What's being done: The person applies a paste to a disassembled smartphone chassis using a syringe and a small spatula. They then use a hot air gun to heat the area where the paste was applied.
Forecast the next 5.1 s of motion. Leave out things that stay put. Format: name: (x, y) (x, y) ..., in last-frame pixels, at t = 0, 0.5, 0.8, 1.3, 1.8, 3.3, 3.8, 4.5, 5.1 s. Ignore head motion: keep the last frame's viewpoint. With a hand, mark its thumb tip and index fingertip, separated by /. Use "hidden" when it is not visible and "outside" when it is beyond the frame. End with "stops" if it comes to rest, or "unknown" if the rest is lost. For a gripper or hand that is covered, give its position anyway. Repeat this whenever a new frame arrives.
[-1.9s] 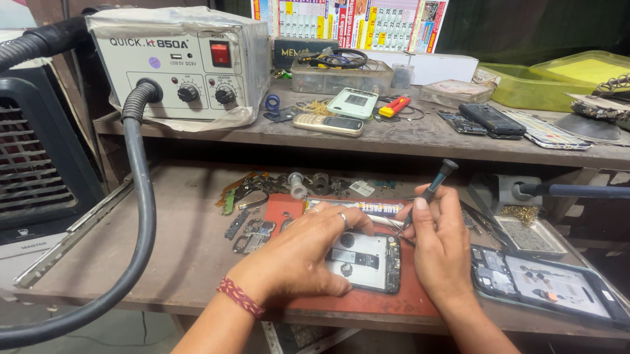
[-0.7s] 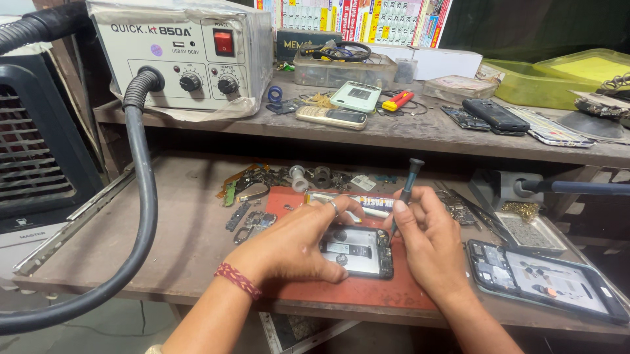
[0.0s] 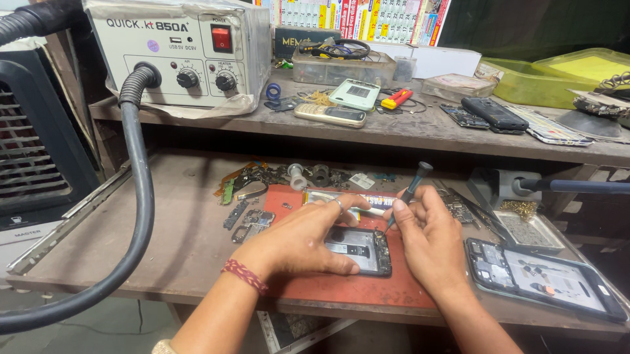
black and teal precision screwdriver: (407, 195) (405, 196) (406, 196) (409, 197) (410, 198) (372, 224) stops
black metal tweezers: hidden hidden hidden hidden hidden hidden (423, 236) (420, 229) (428, 206)
left hand: (351, 274)/(365, 205) (359, 276)/(378, 211) (358, 276)/(377, 212) (358, 278)/(377, 217) (359, 279)/(376, 218) (311, 200)/(322, 195) (353, 211)/(356, 199) (357, 216)/(361, 207) (386, 204)/(382, 165)
right hand: (397, 202)/(401, 198) (394, 203)/(399, 200) (394, 203)/(400, 201) (395, 202)/(400, 201) (399, 202)/(401, 203) (380, 208)/(376, 201) (422, 241)/(429, 239) (429, 233)/(421, 226) (431, 202)/(432, 195)

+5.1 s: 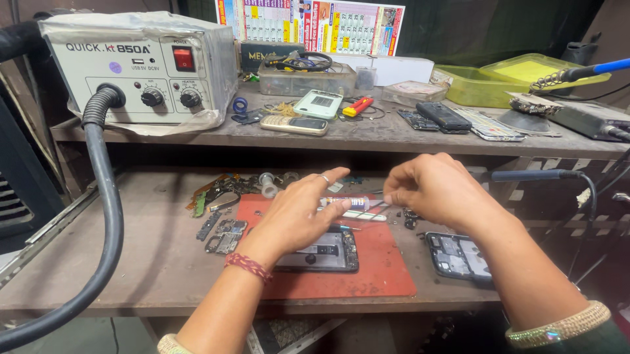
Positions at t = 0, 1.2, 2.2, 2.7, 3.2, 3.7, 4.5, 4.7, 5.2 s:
black metal tweezers: (386, 203) (379, 196) (382, 198) (382, 198) (383, 202) (383, 199) (376, 194) (370, 194) (366, 196)
left hand: (348, 204)/(343, 168) (331, 261)/(329, 224) (334, 272)/(333, 227) stops
right hand: (387, 199)/(389, 193) (365, 203)/(369, 195) (370, 203)/(373, 191) (371, 203)/(371, 192) (373, 203)/(373, 194) (372, 204)/(373, 193) (368, 200)/(364, 186) (363, 197)/(359, 183) (360, 196)/(358, 188)

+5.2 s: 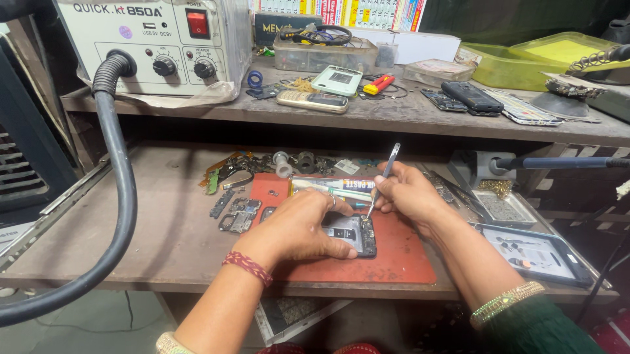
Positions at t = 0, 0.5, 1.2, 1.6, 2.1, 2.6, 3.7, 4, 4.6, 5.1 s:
black metal tweezers: (383, 180) (384, 181) (384, 181) (398, 175) (403, 197) (404, 201) (412, 203) (414, 202) (418, 196) (420, 196)
left hand: (349, 260)/(348, 214) (349, 259)/(347, 214) (347, 261)/(345, 216) (346, 259)/(344, 216) (346, 257)/(342, 219) (347, 258)/(343, 221) (346, 257)/(347, 218) (353, 240)/(352, 213) (353, 226)/(358, 210) (352, 232)/(358, 212)
right hand: (377, 179)/(374, 171) (377, 178)/(376, 170) (377, 180)/(377, 173) (389, 177)/(390, 164) (387, 201)/(398, 200) (389, 204)/(398, 204) (406, 199)/(412, 198) (405, 199)/(412, 198) stops

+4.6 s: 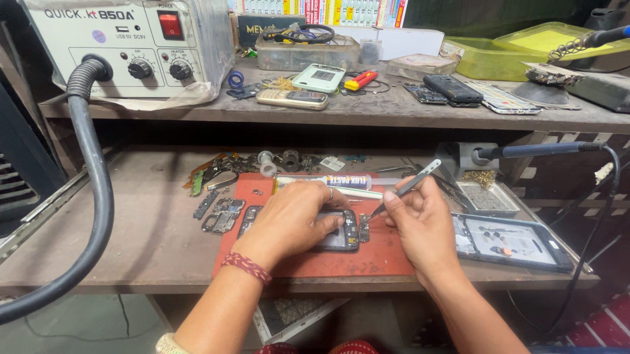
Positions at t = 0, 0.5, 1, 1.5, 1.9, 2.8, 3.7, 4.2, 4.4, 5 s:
black metal tweezers: (405, 189) (406, 188) (406, 190) (409, 186) (411, 185) (393, 176) (394, 178) (390, 178) stops
small narrow circuit board: (364, 227) (365, 224) (367, 220) (371, 216) stops
left hand: (341, 222)/(344, 205) (339, 227)/(345, 207) (344, 225)/(346, 207) (342, 225)/(343, 207) (336, 225)/(339, 206) (336, 224)/(344, 213) (338, 220)/(343, 215) (331, 216)/(332, 205) stops
right hand: (386, 195)/(394, 189) (388, 195)/(396, 189) (390, 192)/(397, 187) (393, 191)/(400, 183) (395, 189)/(401, 181) (380, 182)/(387, 172) (382, 183)/(388, 175) (378, 185)/(386, 173) stops

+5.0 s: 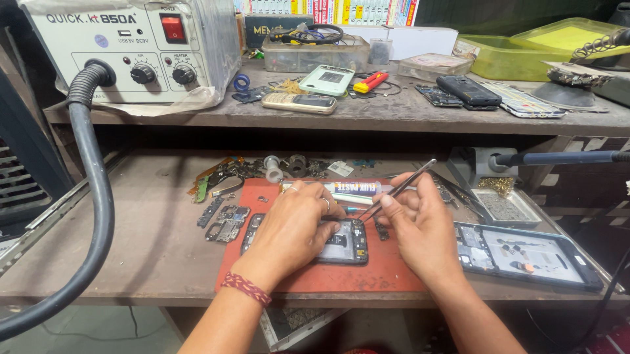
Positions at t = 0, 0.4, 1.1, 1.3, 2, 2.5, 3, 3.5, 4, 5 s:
black metal tweezers: (397, 190) (397, 189) (408, 188) (409, 186) (405, 183) (417, 217) (415, 225) (412, 236) stops
left hand: (335, 228)/(340, 217) (335, 228)/(341, 216) (329, 208)/(328, 203) (325, 201)/(317, 199) (317, 204)/(321, 196) (317, 209)/(320, 200) (309, 209)/(322, 208) (300, 209)/(305, 197) (287, 195)/(282, 193) (314, 237)/(325, 208)
right hand: (385, 197)/(392, 183) (384, 198)/(392, 184) (396, 193)/(404, 181) (396, 192)/(402, 185) (400, 186)/(414, 161) (411, 208)/(420, 182) (408, 209)/(419, 199) (400, 194)/(400, 181) (357, 186)/(356, 185) (371, 204)/(365, 200)

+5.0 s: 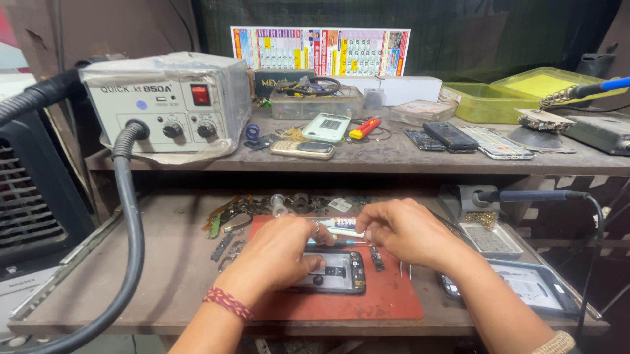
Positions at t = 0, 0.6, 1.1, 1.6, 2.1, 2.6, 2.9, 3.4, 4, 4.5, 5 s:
black hot air gun with hose: (59, 87) (59, 87) (59, 87) (59, 87) (51, 65) (61, 77) (59, 70) (55, 9) (163, 109) (232, 177) (268, 185)
left hand: (319, 264)/(329, 238) (310, 258)/(316, 242) (286, 209)/(294, 204) (117, 108)/(104, 66) (47, 94)/(40, 83) (71, 105)/(39, 80) (54, 81)/(28, 71) (43, 39)/(10, 18) (114, 111)/(139, 72) (192, 171)/(220, 139) (229, 188)/(258, 156)
right hand: (368, 234)/(363, 230) (354, 236)/(354, 234) (312, 208)/(312, 202) (207, 139)/(221, 142) (131, 56)/(153, 72) (98, 56)/(113, 62) (104, 56)/(119, 60) (191, 6)/(192, 15) (334, 129)/(331, 127) (348, 193)/(350, 194) (325, 200)/(319, 195)

